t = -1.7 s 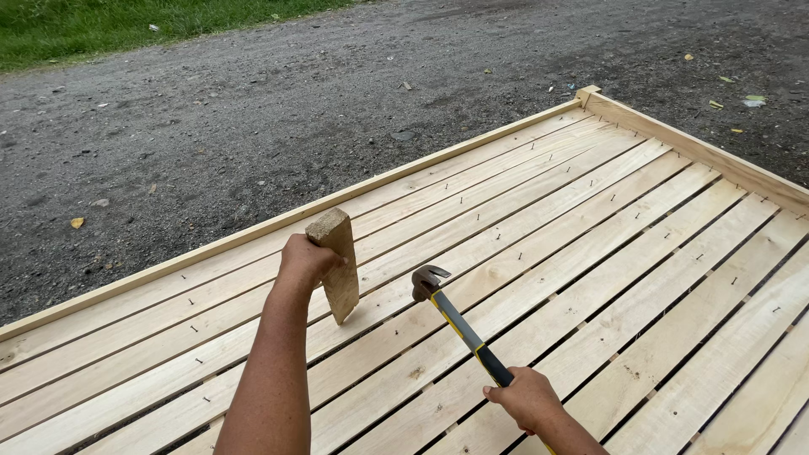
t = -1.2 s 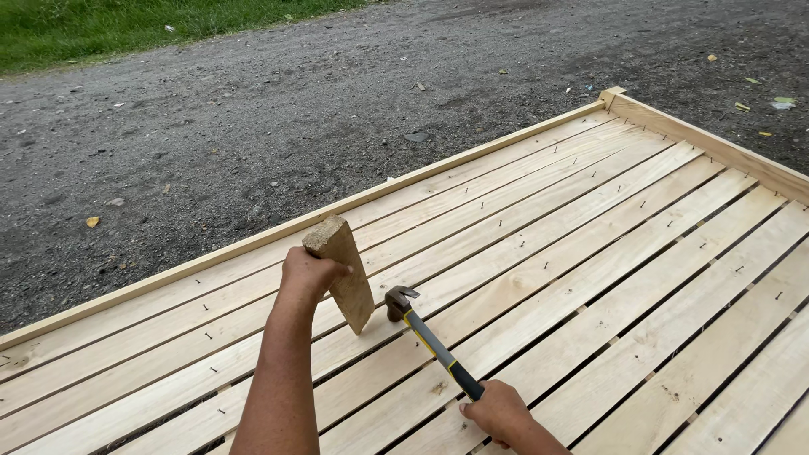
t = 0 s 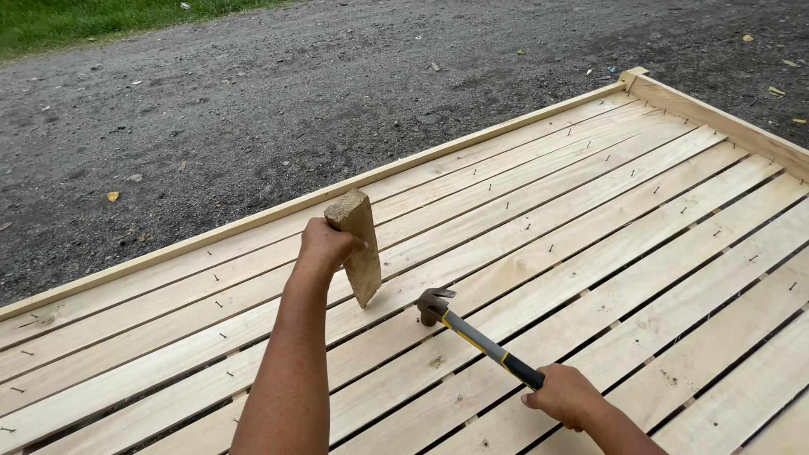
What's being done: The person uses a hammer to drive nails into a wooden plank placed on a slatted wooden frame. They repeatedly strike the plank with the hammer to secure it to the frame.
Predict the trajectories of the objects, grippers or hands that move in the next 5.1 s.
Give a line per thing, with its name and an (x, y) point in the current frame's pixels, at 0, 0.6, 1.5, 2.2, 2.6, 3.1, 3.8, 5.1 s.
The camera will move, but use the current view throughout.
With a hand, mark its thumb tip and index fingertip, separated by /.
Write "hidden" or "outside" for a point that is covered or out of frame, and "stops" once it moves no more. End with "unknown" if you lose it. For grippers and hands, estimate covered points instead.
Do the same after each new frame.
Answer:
claw hammer with yellow, grey and black handle: (489, 348) (502, 359) (502, 362) (516, 347) (505, 282) (493, 300) (504, 329) (482, 340)
short wooden block: (359, 248) (357, 281) (352, 286) (387, 303) (392, 304) (390, 308) (389, 304) (390, 312)
left hand: (364, 245)/(350, 232) (363, 272)/(345, 257) (356, 274)/(341, 260) (387, 309)/(376, 280) (395, 308)/(387, 280) (393, 313)/(385, 290) (391, 300)/(383, 281) (388, 315)/(381, 302)
right hand: (524, 400)/(539, 399) (529, 412)/(541, 411) (526, 417)/(540, 417) (540, 404)/(557, 411) (503, 349)/(527, 362) (499, 364)/(532, 374) (517, 382)/(535, 394) (497, 396)/(514, 397)

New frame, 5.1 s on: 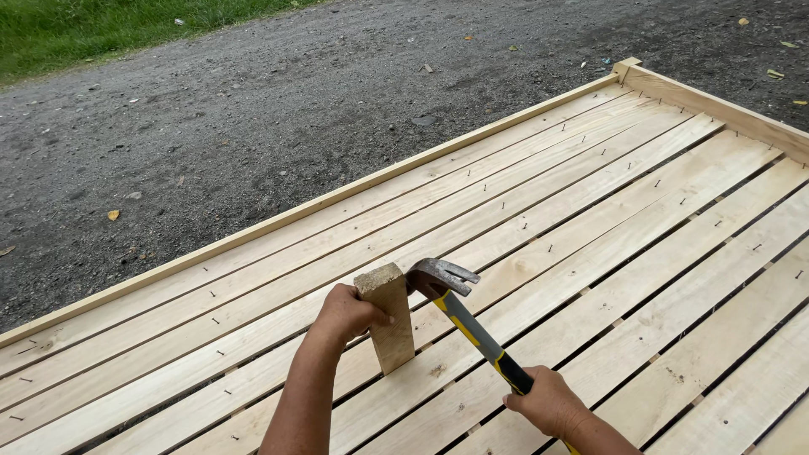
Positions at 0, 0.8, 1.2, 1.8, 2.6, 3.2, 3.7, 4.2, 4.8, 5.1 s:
claw hammer with yellow, grey and black handle: (485, 343) (478, 369) (471, 369) (481, 355) (577, 350) (599, 364) (608, 255) (576, 284) (624, 315) (611, 324)
short wooden block: (391, 318) (382, 319) (382, 321) (384, 320) (447, 260) (496, 247) (508, 243) (498, 250) (461, 222) (443, 258)
left hand: (388, 322)/(382, 308) (382, 319)/(376, 306) (381, 323)/(373, 307) (384, 321)/(376, 302) (451, 260)/(439, 248) (500, 257)/(488, 247) (512, 250)/(500, 239) (498, 261)/(486, 254) (474, 233)/(469, 211) (452, 282)/(462, 259)
right hand: (503, 399)/(520, 399) (516, 427)/(526, 426) (514, 421)/(517, 420) (521, 405)/(527, 406) (581, 413)/(596, 427) (595, 428)/(609, 439) (592, 314)/(613, 333) (597, 349)/(611, 355) (613, 369)/(630, 387) (600, 377)/(618, 394)

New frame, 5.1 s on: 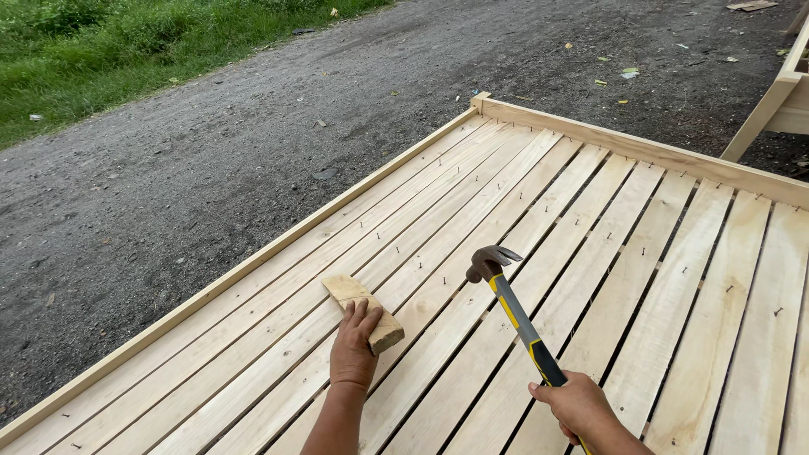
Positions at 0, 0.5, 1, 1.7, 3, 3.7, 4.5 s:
claw hammer with yellow, grey and black handle: (527, 332) (514, 325) (502, 320) (490, 288) (499, 320) (499, 319) (491, 262)
left hand: (376, 333)/(380, 307) (456, 358)/(423, 323) (451, 357)/(425, 318) (447, 363)/(423, 319) (457, 372)/(427, 317) stops
right hand: (531, 387)/(550, 399) (516, 377)/(535, 389) (509, 369)/(524, 378) (493, 333)/(512, 344) (508, 369)/(523, 376) (511, 366)/(527, 373) (490, 316)/(506, 328)

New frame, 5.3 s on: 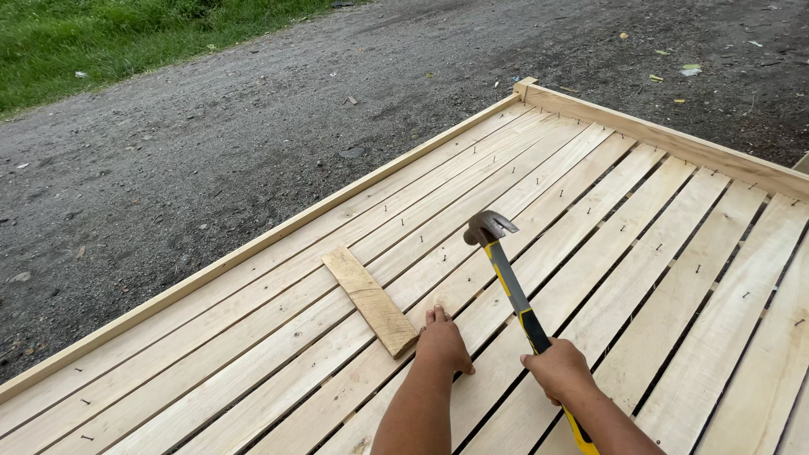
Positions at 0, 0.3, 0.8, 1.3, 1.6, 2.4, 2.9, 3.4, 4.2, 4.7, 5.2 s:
claw hammer with yellow, grey and black handle: (520, 302) (520, 295) (516, 313) (512, 332) (515, 335) (523, 340) (522, 334) (515, 324) (511, 294) (521, 341) (516, 346)
short wooden block: (370, 301) (370, 301) (370, 301) (370, 301) (370, 301) (399, 279) (385, 304) (404, 268) (412, 264) (416, 263) (357, 261)
left hand: (470, 375)/(444, 314) (470, 375)/(445, 315) (467, 375)/(444, 314) (466, 358)/(443, 330) (444, 323)/(412, 289) (413, 320)/(390, 290) (360, 307)/(367, 313) (399, 266)/(389, 248) (407, 263)/(397, 253) (414, 259)/(400, 245) (375, 282)/(377, 259)
right hand: (521, 359)/(534, 366) (524, 350)/(543, 359) (528, 370)/(542, 375) (530, 389)/(542, 393) (533, 395)/(544, 401) (522, 399)/(540, 409) (519, 394)/(536, 400) (512, 378)/(531, 388) (501, 346)/(521, 352) (531, 393)/(550, 396) (523, 400)/(542, 401)

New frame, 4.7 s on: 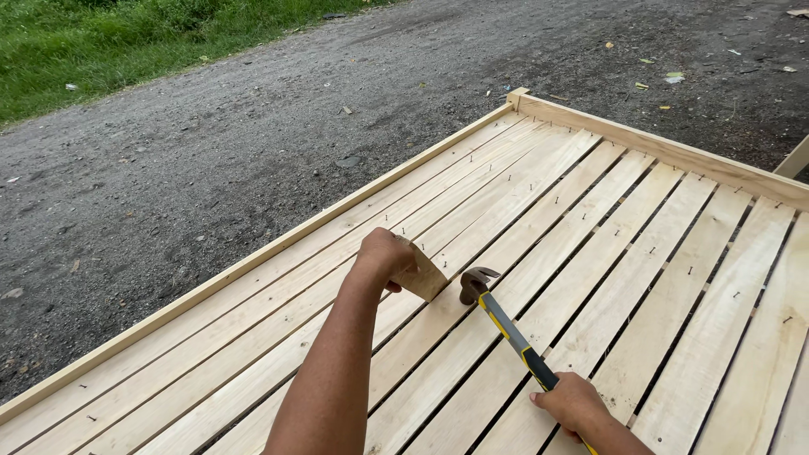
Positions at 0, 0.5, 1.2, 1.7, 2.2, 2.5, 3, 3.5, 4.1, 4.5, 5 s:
claw hammer with yellow, grey and black handle: (521, 345) (516, 350) (502, 295) (499, 293) (510, 279) (505, 297) (507, 215) (507, 253) (486, 285) (492, 289) (488, 282)
short wooden block: (417, 270) (358, 269) (358, 293) stops
left hand: (415, 267)/(401, 253) (376, 291)/(377, 267) (442, 348)/(411, 302) stops
right hand: (532, 397)/(551, 399) (525, 404)/(543, 404) (504, 342)/(516, 352) (511, 352)/(530, 359) (515, 343)/(531, 346) (519, 356)/(534, 361) (490, 288)/(506, 301) (502, 317)/(519, 330) (495, 347)/(513, 353) (503, 354)/(514, 356) (501, 344)/(509, 341)

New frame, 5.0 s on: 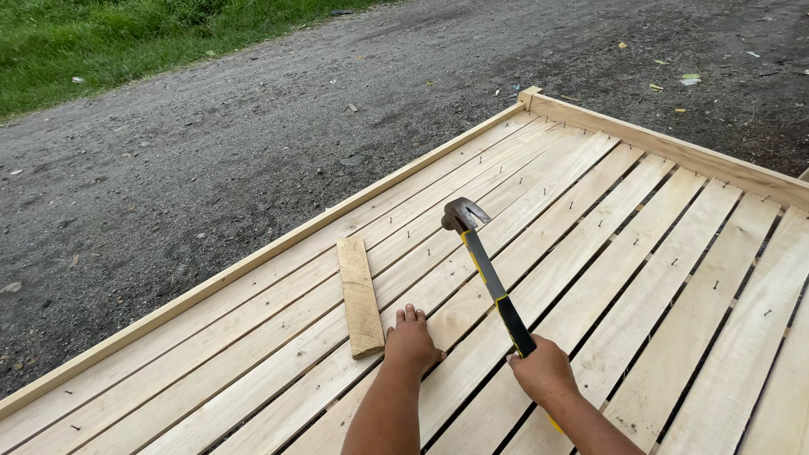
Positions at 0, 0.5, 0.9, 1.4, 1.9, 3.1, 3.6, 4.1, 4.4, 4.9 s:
claw hammer with yellow, grey and black handle: (496, 288) (492, 318) (495, 301) (481, 291) (474, 220) (496, 263) (485, 275) (484, 255) (486, 219) (453, 262)
left hand: (443, 359)/(418, 307) (427, 323)/(400, 292) (431, 320)/(395, 289) (431, 324)/(396, 291) (434, 325)/(398, 290) (442, 311)/(416, 282) (442, 307)/(417, 275) stops
right hand: (508, 354)/(516, 351) (509, 390)/(524, 391) (507, 366)/(520, 372) (492, 352)/(507, 352) (469, 288)/(487, 297) (499, 333)/(515, 338) (498, 338)/(515, 343) (484, 324)/(500, 330) (481, 294)/(498, 301) (479, 333)/(492, 332)

